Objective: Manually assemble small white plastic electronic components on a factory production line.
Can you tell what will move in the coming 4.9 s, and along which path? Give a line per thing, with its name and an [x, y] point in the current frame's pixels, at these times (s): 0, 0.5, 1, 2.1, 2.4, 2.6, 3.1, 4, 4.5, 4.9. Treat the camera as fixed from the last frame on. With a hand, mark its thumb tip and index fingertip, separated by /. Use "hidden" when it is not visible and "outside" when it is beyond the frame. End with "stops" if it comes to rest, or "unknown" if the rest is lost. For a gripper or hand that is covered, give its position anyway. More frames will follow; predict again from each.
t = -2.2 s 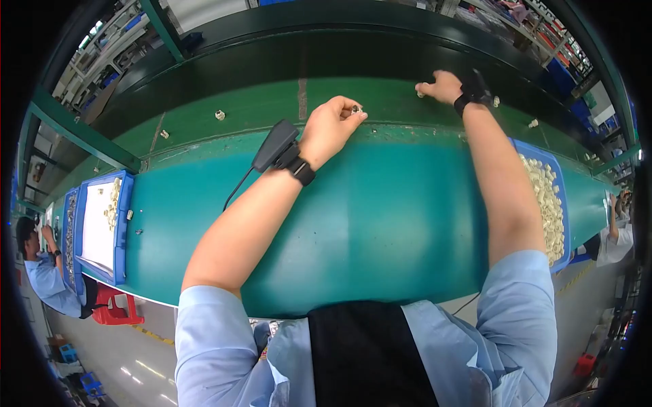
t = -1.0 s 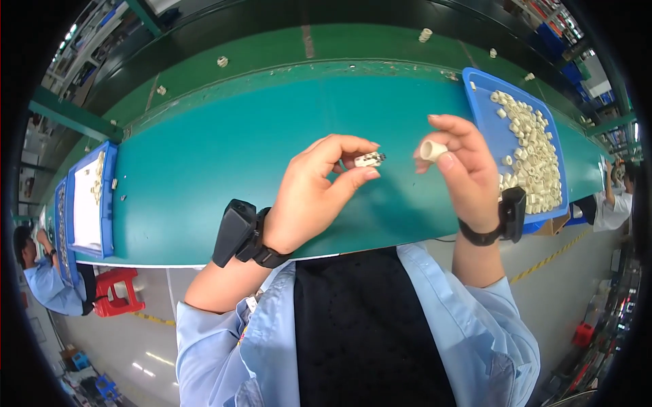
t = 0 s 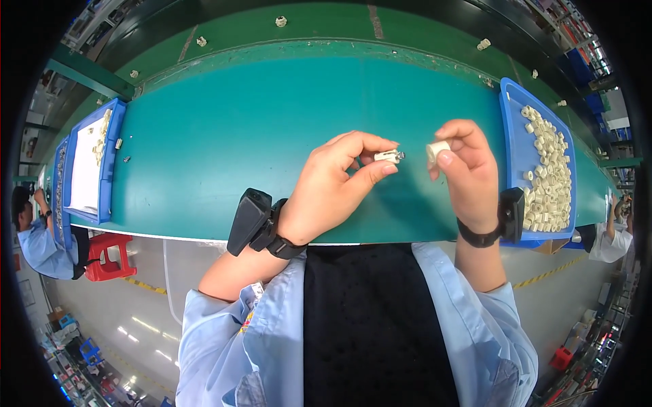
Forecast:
white socket core with metal contacts: [388, 157] [390, 167] [398, 165] [396, 154] [407, 131] [445, 23] [438, 26] [478, 43] stops
white plastic cap: [438, 152] [411, 161] [417, 160] [413, 154] [430, 132] [464, 23] [442, 23] [482, 38] stops
white socket core with metal contacts: [281, 21] [281, 21] [281, 21] [281, 21] [281, 21] [319, 20] [378, 25] [371, 127] [396, 170] [391, 175]
white plastic cap: hidden hidden hidden hidden hidden hidden hidden [532, 162] [438, 157] [422, 172]
left hand: [392, 169]/[392, 151] [386, 177]/[386, 163] [389, 175]/[386, 169] [385, 164]/[382, 155] [395, 147]/[391, 120] [385, 39]/[368, 16] [385, 35]/[377, 28] [371, 140]/[376, 117] [394, 184]/[399, 155] [389, 186]/[388, 165]
right hand: [445, 151]/[435, 134] [412, 156]/[412, 151] [406, 171]/[413, 156] [394, 171]/[398, 144] [407, 150]/[407, 129] [436, 35]/[440, 33] [430, 37]/[440, 36] [529, 167]/[533, 158] [444, 163]/[430, 145] [420, 187]/[423, 159]

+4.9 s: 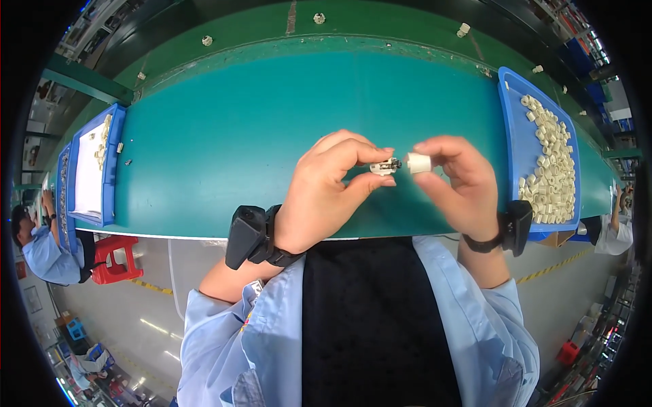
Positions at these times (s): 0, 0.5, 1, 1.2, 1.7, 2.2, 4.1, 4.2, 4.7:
white socket core with metal contacts: [385, 167] [384, 156] [405, 4] [421, 3] [537, 62] stops
white plastic cap: [419, 163] [405, 156] outside outside [541, 59] stops
white socket core with metal contacts: [319, 18] [319, 18] [319, 18] [356, 10] [399, 29] [398, 147] [379, 173] stops
left hand: [385, 178]/[384, 157] [386, 170]/[372, 151] [372, 24]/[355, 4] [356, 27]/[345, 14] [386, 63]/[383, 57] [377, 160]/[386, 143] [371, 175]/[368, 161] [369, 176]/[365, 167] [369, 171]/[363, 172]
right hand: [418, 178]/[419, 150] [399, 169]/[394, 146] [411, 18]/[410, 15] [416, 12]/[422, 9] [457, 11]/[463, 4] [519, 186]/[523, 179] [413, 182]/[408, 153] [407, 185]/[402, 159] [397, 182]/[399, 156]

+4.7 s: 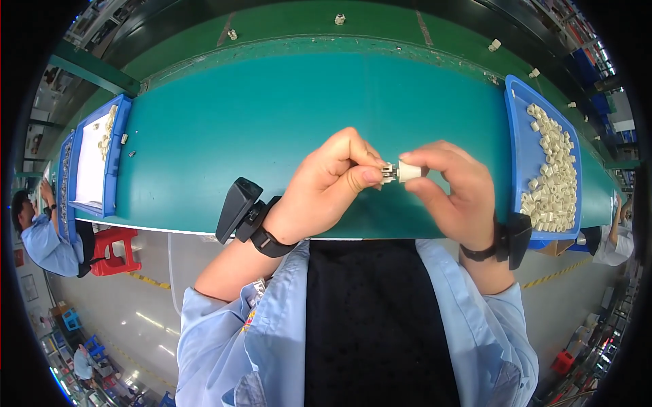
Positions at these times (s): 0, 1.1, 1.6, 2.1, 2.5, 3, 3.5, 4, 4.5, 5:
white socket core with metal contacts: [389, 173] [440, 13] [526, 63] stops
white plastic cap: [410, 171] [444, 9] [510, 47] stops
white socket core with metal contacts: [339, 19] [339, 19] [390, 14] [413, 115] [407, 157] [416, 179] [397, 175] [401, 180] [397, 179] [397, 170]
white plastic cap: hidden hidden hidden hidden [544, 168] [466, 178] [429, 173] [417, 174] [409, 176] [414, 170]
left hand: [378, 173]/[372, 173] [377, 28]/[366, 11] [386, 41]/[379, 36] [384, 128]/[391, 111] [385, 167]/[393, 145] [403, 189]/[412, 162] [394, 185]/[396, 164] [391, 184]/[389, 178] [391, 180]/[388, 177] [391, 177]/[404, 150]
right hand: [405, 185]/[408, 159] [434, 21]/[441, 22] [451, 15]/[464, 10] [527, 186]/[532, 178] [532, 175]/[536, 167] [460, 188]/[465, 141] [432, 167]/[423, 158] [418, 151]/[422, 163] [413, 156]/[421, 173] [406, 180]/[403, 154]

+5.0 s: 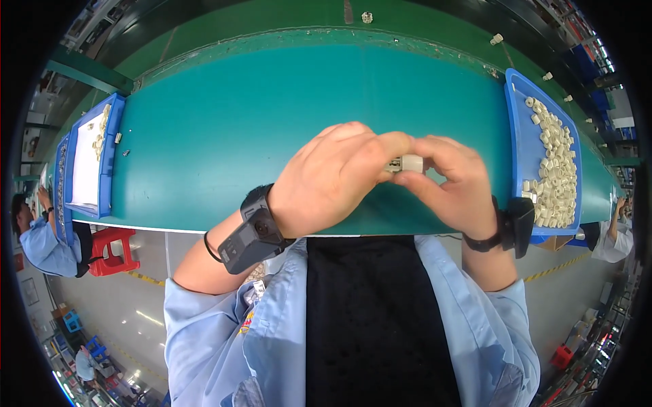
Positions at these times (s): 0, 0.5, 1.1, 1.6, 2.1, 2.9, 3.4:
white socket core with metal contacts: [394, 164] [431, 6] [434, 12] [481, 27] stops
white plastic cap: [412, 164] [451, 8] [439, 8] [486, 22] stops
white socket core with metal contacts: [367, 17] [367, 17] [385, 19] [376, 87] [388, 150] [407, 183] [398, 179]
white plastic cap: hidden hidden hidden hidden [532, 166] [432, 178] [413, 177]
left hand: [388, 171]/[401, 143] [407, 32]/[393, 1] [396, 30]/[386, 23] [389, 99]/[391, 93] [393, 162]/[402, 142] [400, 187]/[404, 172] [393, 176]/[385, 169]
right hand: [403, 174]/[400, 148] [431, 11]/[436, 13] [431, 17]/[444, 18] [535, 71]/[530, 64] [528, 178]/[534, 170] [433, 195]/[435, 164] [411, 193]/[410, 165]

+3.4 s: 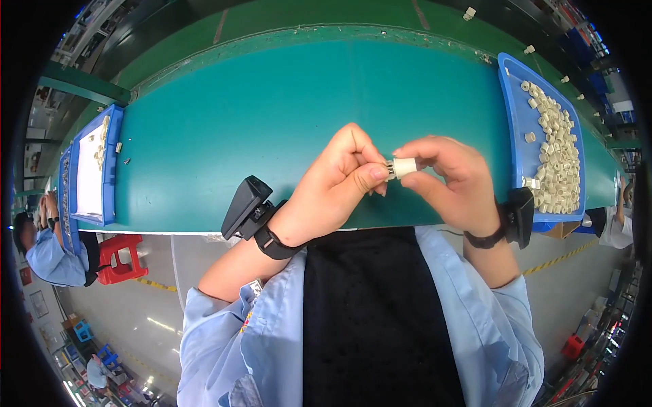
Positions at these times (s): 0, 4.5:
white socket core with metal contacts: [388, 170] [490, 24]
white plastic cap: [404, 167] [495, 20]
left hand: [383, 167]/[375, 160] [315, 58]/[310, 51]
right hand: [403, 184]/[400, 155] outside

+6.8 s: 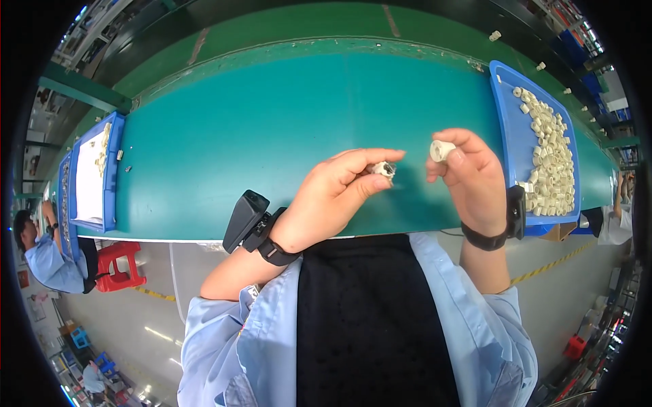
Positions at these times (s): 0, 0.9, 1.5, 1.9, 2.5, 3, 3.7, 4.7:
white socket core with metal contacts: [383, 170] [372, 181] [373, 188] [377, 173] [420, 24] [410, 15] [426, 17] [426, 17]
white plastic cap: [441, 151] [411, 179] [394, 188] [397, 170] [447, 29] [414, 11] [429, 10] [429, 10]
left hand: [386, 183]/[394, 154] [369, 189]/[360, 175] [361, 192]/[358, 186] [368, 187]/[357, 175] [343, 126]/[340, 100] [321, 112]/[325, 97] [324, 112]/[329, 100] [311, 103]/[316, 98]
right hand: [456, 153]/[436, 137] [399, 188]/[400, 165] [382, 202]/[382, 175] [375, 186]/[373, 160] [410, 28]/[414, 15] [396, 13]/[407, 11] outside [420, 99]/[417, 99]

